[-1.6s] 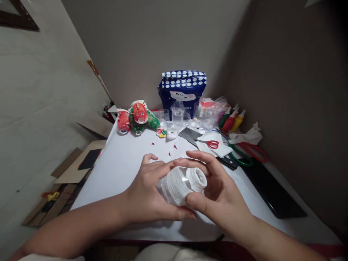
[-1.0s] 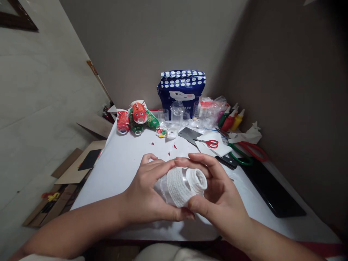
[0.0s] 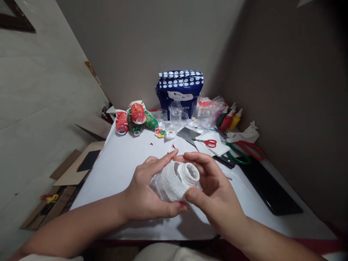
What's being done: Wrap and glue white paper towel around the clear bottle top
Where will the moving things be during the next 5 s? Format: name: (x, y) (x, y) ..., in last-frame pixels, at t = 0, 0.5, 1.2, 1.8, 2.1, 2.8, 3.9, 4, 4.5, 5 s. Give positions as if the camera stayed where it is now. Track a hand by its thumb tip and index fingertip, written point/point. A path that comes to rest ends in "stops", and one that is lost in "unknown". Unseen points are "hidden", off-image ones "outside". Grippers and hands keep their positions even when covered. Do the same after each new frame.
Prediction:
clear plastic bottle: (178, 181) (177, 179) (171, 175) (175, 181) (177, 188) (180, 192) (170, 182) (170, 180) (170, 180) (169, 175)
white paper towel: (171, 184) (171, 184) (167, 182) (170, 189) (170, 194) (172, 199) (167, 194) (168, 192) (168, 192) (168, 188)
left hand: (188, 212)/(179, 151) (185, 209)/(180, 157) (183, 200)/(176, 161) (185, 214)/(184, 161) (185, 230)/(182, 154) (184, 255)/(172, 140) (179, 228)/(178, 175) (178, 222)/(176, 174) (181, 223)/(176, 172) (183, 211)/(176, 174)
right hand: (184, 188)/(190, 158) (190, 189)/(187, 155) (190, 185)/(193, 179) (192, 171)/(190, 152) (193, 166)/(188, 171) (198, 167)/(195, 171) (201, 187)/(202, 191) (202, 189)/(202, 194) (191, 197)/(194, 203) (192, 193)/(191, 198)

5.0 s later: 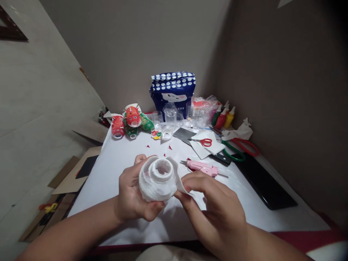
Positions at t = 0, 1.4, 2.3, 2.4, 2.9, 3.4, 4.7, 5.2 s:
clear plastic bottle: (159, 178) (162, 178) (164, 188) (163, 190) (161, 195) (157, 205) (157, 210) (159, 204)
white paper towel: (158, 190) (161, 190) (162, 204) (162, 206) (159, 211) (153, 185) (157, 188) (158, 186)
left hand: (172, 212)/(167, 175) (170, 205)/(171, 167) (179, 223)/(164, 159) (179, 219)/(165, 162) (177, 222)/(163, 167) (171, 224)/(160, 174) (166, 205)/(160, 177) (170, 205)/(162, 173)
right hand: (182, 194)/(180, 199) (168, 199)/(170, 158) (175, 219)/(171, 168) (184, 220)/(169, 170) outside/(172, 175) (153, 254)/(172, 179) outside/(171, 178) (160, 242)/(166, 178)

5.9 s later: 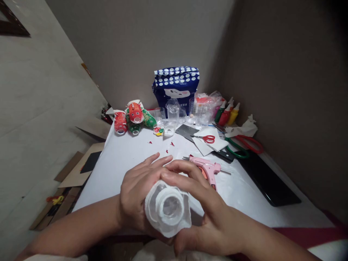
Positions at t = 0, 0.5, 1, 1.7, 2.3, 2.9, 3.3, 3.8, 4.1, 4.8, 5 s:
clear plastic bottle: (169, 207) (170, 207) (172, 211) (170, 205) (171, 200) stops
white paper towel: (158, 201) (158, 203) (162, 222) (156, 213) (157, 205) (157, 206) (158, 206) (158, 205) (158, 202) stops
left hand: (179, 219)/(175, 171) (183, 223)/(177, 177) (188, 254)/(186, 184) (184, 246)/(179, 178) (184, 238)/(180, 173) (188, 238)/(182, 176) (185, 217)/(180, 171) (187, 219)/(180, 172) (190, 223)/(180, 176) (180, 212)/(178, 172) (188, 225)/(180, 173)
right hand: (170, 260)/(162, 176) (171, 260)/(165, 179) outside/(151, 176) (160, 245)/(149, 197) (160, 232)/(151, 191) (163, 226)/(151, 193) (155, 235)/(151, 190) (160, 226)/(152, 191) (157, 216)/(152, 193) (157, 210)/(151, 197) (159, 214)/(152, 194)

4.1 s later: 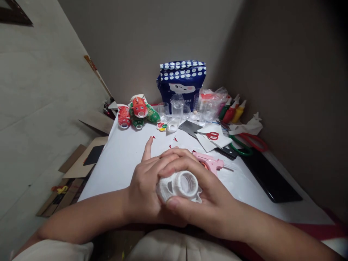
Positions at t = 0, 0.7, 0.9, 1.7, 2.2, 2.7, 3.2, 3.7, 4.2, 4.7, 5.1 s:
clear plastic bottle: (181, 188) (179, 189) (179, 188) (179, 181) (177, 179) (172, 167) (173, 164) (174, 165) (171, 160) (169, 157) (175, 164)
white paper towel: (166, 191) (167, 189) (166, 189) (170, 188) (168, 185) (168, 176) (169, 173) (169, 173) (168, 169) (169, 170) (175, 177)
left hand: (196, 212)/(187, 167) (186, 201)/(186, 163) (193, 213)/(188, 165) (186, 200)/(186, 162) (187, 200)/(187, 157) (180, 192)/(176, 132) (177, 188)/(161, 126) (179, 188)/(158, 124) (178, 184)/(149, 122) (172, 185)/(143, 128) (186, 196)/(160, 129)
right hand: (166, 203)/(162, 181) (165, 197)/(161, 184) (167, 201)/(162, 182) (193, 167)/(189, 168) (192, 163)/(191, 167) (190, 188)/(184, 182) (190, 182)/(189, 185) (186, 179)/(187, 182) (180, 171)/(205, 159) (166, 191)/(187, 154) (176, 190)/(189, 157)

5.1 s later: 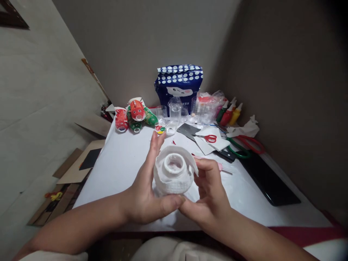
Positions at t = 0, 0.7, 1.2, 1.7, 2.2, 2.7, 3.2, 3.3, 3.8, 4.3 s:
clear plastic bottle: (173, 170) (171, 180) (170, 181) (168, 184) (167, 189) (166, 189) (166, 182) stops
white paper towel: (173, 183) (170, 196) (171, 196) (178, 188) (179, 190) (180, 182) (180, 178) stops
left hand: (185, 204)/(158, 135) (192, 208)/(184, 162) (191, 202)/(179, 161) (189, 205)/(178, 163) (179, 205)/(180, 170) (177, 206)/(178, 169) (186, 194)/(173, 152) (185, 194)/(174, 157) (185, 191)/(176, 159) (175, 190)/(171, 164)
right hand: (175, 197)/(188, 163) (192, 183)/(188, 170) (194, 182)/(185, 173) (195, 186)/(188, 178) (196, 195)/(184, 188) (195, 172)/(192, 177) (197, 175)/(193, 183) (197, 177)/(195, 185) (194, 180)/(190, 187) (195, 184)/(191, 189)

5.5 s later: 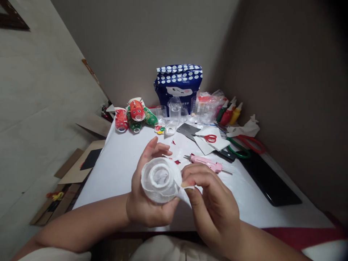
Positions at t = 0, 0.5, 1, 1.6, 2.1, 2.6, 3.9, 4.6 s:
clear plastic bottle: (161, 179) (165, 171) (168, 166) (168, 171) (165, 169) (168, 171) (166, 186) (160, 188)
white paper towel: (175, 178) (170, 182) (169, 175) (170, 182) (169, 181) (169, 183) (178, 191) (176, 192)
left hand: (176, 193)/(161, 139) (172, 199)/(163, 136) (178, 186)/(170, 145) (178, 193)/(170, 153) (177, 188)/(161, 148) (171, 193)/(149, 141) (180, 211)/(163, 151) (180, 206)/(170, 162)
right hand: (189, 189)/(183, 189) (192, 177)/(188, 178) (190, 173)/(191, 174) (193, 180)/(191, 179) (187, 180)/(185, 177) (169, 202)/(187, 175) (196, 187)/(189, 180) (199, 203)/(189, 194)

